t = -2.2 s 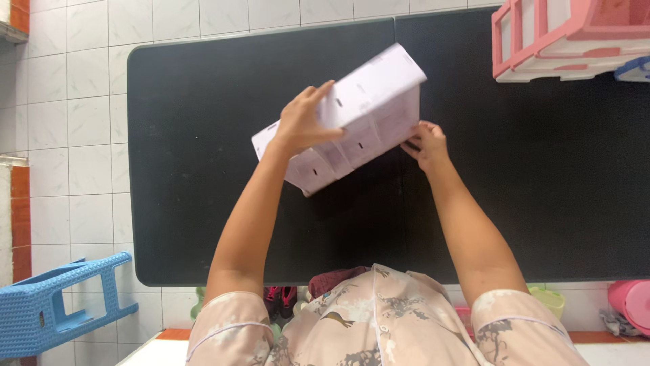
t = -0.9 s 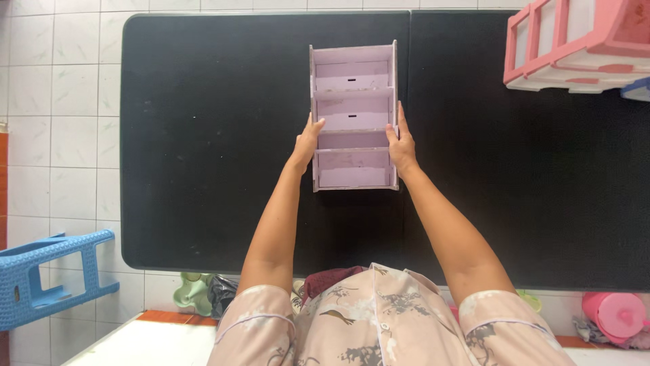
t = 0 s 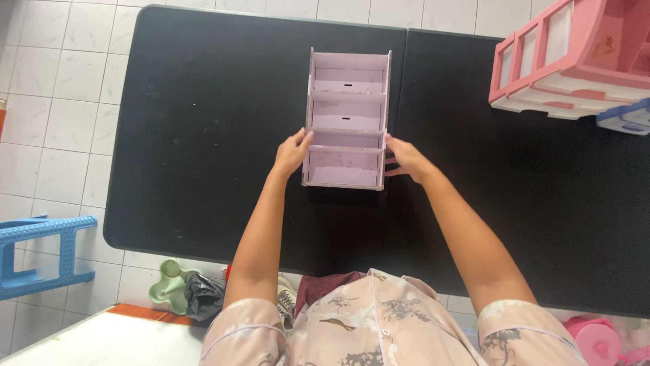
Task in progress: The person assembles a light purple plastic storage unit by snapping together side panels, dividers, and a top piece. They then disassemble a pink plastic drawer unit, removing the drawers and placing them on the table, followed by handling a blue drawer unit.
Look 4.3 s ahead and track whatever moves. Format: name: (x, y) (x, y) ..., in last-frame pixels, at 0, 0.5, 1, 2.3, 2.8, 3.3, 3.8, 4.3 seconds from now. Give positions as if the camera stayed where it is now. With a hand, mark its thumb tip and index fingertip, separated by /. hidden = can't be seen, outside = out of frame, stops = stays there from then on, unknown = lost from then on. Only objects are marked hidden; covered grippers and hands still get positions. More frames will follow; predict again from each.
light purple shelf unit: (347, 120) (358, 117) (365, 40) (349, 34) (285, 2) outside outside outside
left hand: (312, 133)/(303, 127) (319, 121)/(318, 108) (314, 72)/(304, 29) (299, 61)/(295, 62) (236, 25)/(235, 30) (181, 22)/(181, 19) (186, 25)/(184, 19) (192, 42)/(167, 12)
right hand: (388, 136)/(380, 143) (393, 126)/(394, 135) (400, 82)/(412, 54) (385, 72)/(390, 79) (333, 40)/(340, 44) (274, 27)/(276, 18) (272, 33)/(279, 9) (277, 41)/(288, 5)

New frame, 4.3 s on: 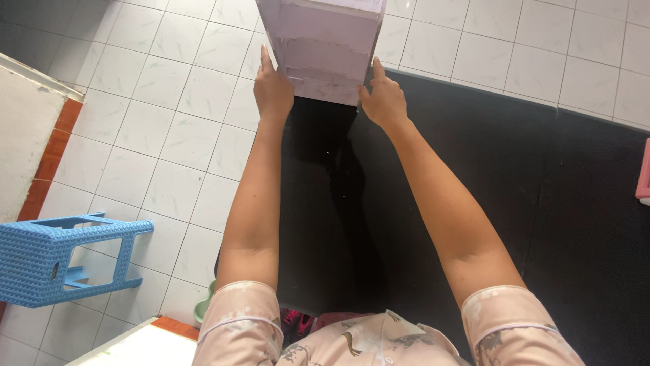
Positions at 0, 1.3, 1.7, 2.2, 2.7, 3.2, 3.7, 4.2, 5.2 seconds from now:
light purple shelf unit: (323, 46) (296, 40) stops
pink drawer unit frame: (644, 173) (644, 173) outside outside (525, 204) (429, 184) (437, 179) (444, 175) (441, 181)
translucent plastic drawer: outside outside outside outside (485, 155) (416, 148) (430, 144) (438, 140) (456, 129)
translucent plastic drawer: (647, 196) (647, 196) outside (627, 202) (472, 196) (409, 183) (423, 177) (432, 173) (436, 178)
translucent plastic drawer: (619, 198) (619, 198) (641, 219) (593, 214) (457, 231) (399, 217) (414, 209) (423, 206) (427, 208)
left hand: (277, 77)/(260, 47) (647, 175)/(624, 142) outside outside (466, 111)/(445, 120) (382, 109)/(369, 116) (398, 149)/(374, 126) (408, 155)/(381, 131) (401, 120)/(396, 103)
right hand: (360, 89)/(378, 57) outside outside outside (555, 152)/(579, 137) (468, 140)/(490, 126) (474, 162)/(498, 148) (478, 169)/(494, 156) (529, 143)/(522, 141)

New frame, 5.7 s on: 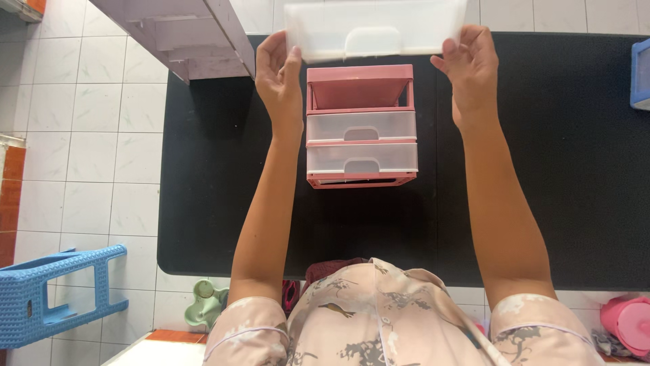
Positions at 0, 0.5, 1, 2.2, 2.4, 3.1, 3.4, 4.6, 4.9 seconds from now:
pink drawer unit frame: (361, 126) (361, 126) (361, 126) (336, 116) (337, 114) (337, 114) (342, 112) (352, 105) (350, 107)
translucent plastic drawer: (374, 28) (370, 65) (368, 61) (437, 40) (432, 53) (433, 48) stops
translucent plastic drawer: (361, 126) (361, 126) (361, 126) (336, 125) (336, 124) (338, 122) (344, 117) (354, 104) (355, 106)
translucent plastic drawer: (362, 159) (362, 159) (362, 159) (337, 156) (338, 155) (339, 154) (344, 150) (354, 134) (352, 135)
left hand: (297, 52)/(288, 37) (322, 110)/(312, 105) (320, 110)/(312, 103) (288, 90)/(288, 91) (287, 87)/(287, 87) (288, 86)/(286, 89) (291, 84)/(289, 89) (320, 101)/(297, 93) (307, 100)/(294, 91)
right hand: (446, 46)/(451, 41) (416, 108)/(423, 103) (405, 101)/(421, 89) (477, 73)/(472, 71) (474, 80)/(468, 79) (457, 76)/(476, 64) (396, 89)/(404, 80) (395, 95)/(407, 101) (402, 90)/(400, 91)

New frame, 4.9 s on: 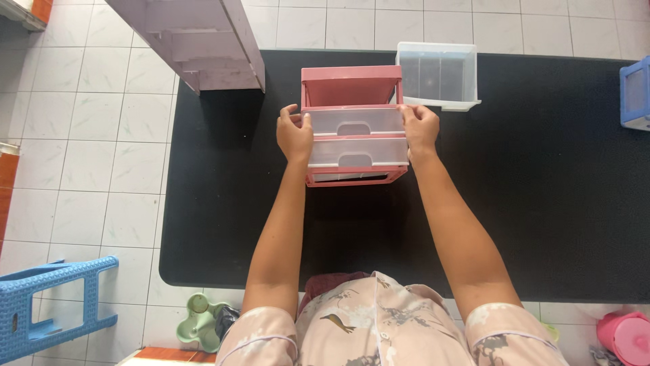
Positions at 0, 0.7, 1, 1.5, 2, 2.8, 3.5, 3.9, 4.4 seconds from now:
pink drawer unit frame: (353, 125) (353, 125) (353, 125) (353, 125) (353, 125) (332, 119) (326, 118) (330, 116) (335, 115)
translucent plastic drawer: (354, 122) (349, 116) (352, 112) (366, 69) (379, 72) (464, 121) (423, 137) (428, 137) (448, 131)
translucent plastic drawer: (355, 153) (355, 153) (355, 153) (355, 153) (355, 153) (335, 149) (325, 150) (326, 149) (333, 145)
left hand: (308, 114)/(295, 106) (306, 115)/(299, 109) (303, 113)/(301, 107) (297, 75)/(286, 64) (318, 115)/(314, 103) (284, 122)/(281, 113) (275, 119)/(276, 110) (276, 120)/(277, 111) (284, 108)/(273, 100)
right hand: (401, 107)/(398, 108) (399, 116)/(398, 111) (401, 108)/(403, 102) (441, 62)/(435, 47) (422, 82)/(426, 85) (493, 150)/(495, 153) (456, 153)/(458, 156) (458, 153)/(461, 157) (403, 127)/(406, 124)

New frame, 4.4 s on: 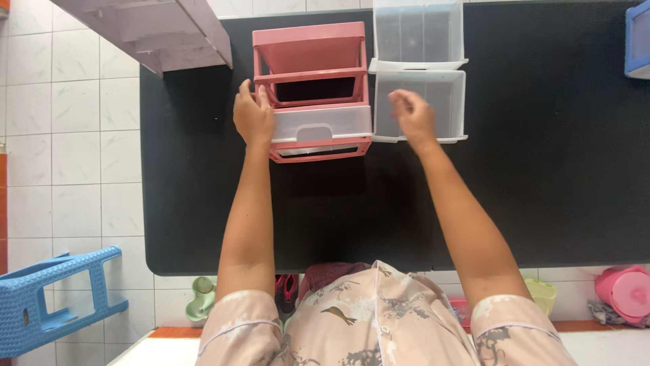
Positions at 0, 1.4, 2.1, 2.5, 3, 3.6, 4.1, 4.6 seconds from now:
pink drawer unit frame: (312, 91) (329, 96) (329, 96) (329, 96) (329, 96) (334, 101) (325, 92) (324, 93)
translucent plastic drawer: (319, 123) (343, 121) (341, 119) (343, 111) (345, 109) (336, 98) (318, 102) (323, 114)
left hand: (261, 87)/(248, 80) (312, 123)/(282, 104) (309, 115)/(275, 103) (289, 89)/(286, 87) (290, 79)/(283, 83) (276, 108)/(286, 113) (272, 110)/(281, 101) (275, 108)/(285, 104)
right hand: (392, 98)/(395, 94) (385, 106)/(402, 106) (390, 108)/(398, 106) (401, 88)/(403, 94) (402, 68)/(408, 83) (409, 45)/(404, 67) (383, 51)/(382, 74) (346, 116)/(375, 51)

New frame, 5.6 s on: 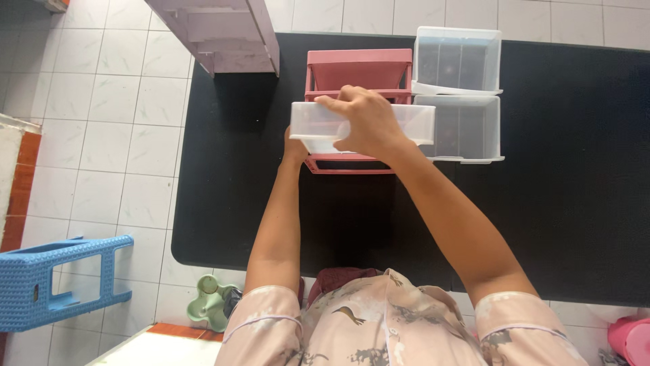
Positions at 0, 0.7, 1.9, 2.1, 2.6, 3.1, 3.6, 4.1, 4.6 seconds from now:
translucent plastic drawer: (361, 127) (371, 123) (375, 129) (363, 111) (366, 52) (383, 88) (419, 105) (434, 180) (418, 185)
left hand: (307, 116)/(312, 114) (370, 153)/(359, 63) (384, 153)/(374, 110) (376, 126)/(354, 83) (371, 91)/(364, 72) (380, 150)/(376, 114) (339, 146)/(337, 135) (394, 170)/(387, 165) (379, 174)/(379, 175)
right hand: (338, 144)/(319, 100) (348, 132)/(333, 86) (407, 127)/(398, 124) (408, 121)/(403, 113) (408, 108)/(413, 111) (431, 96)/(431, 91) (466, 115)/(467, 110) (475, 187)/(474, 177) (456, 192)/(457, 183)

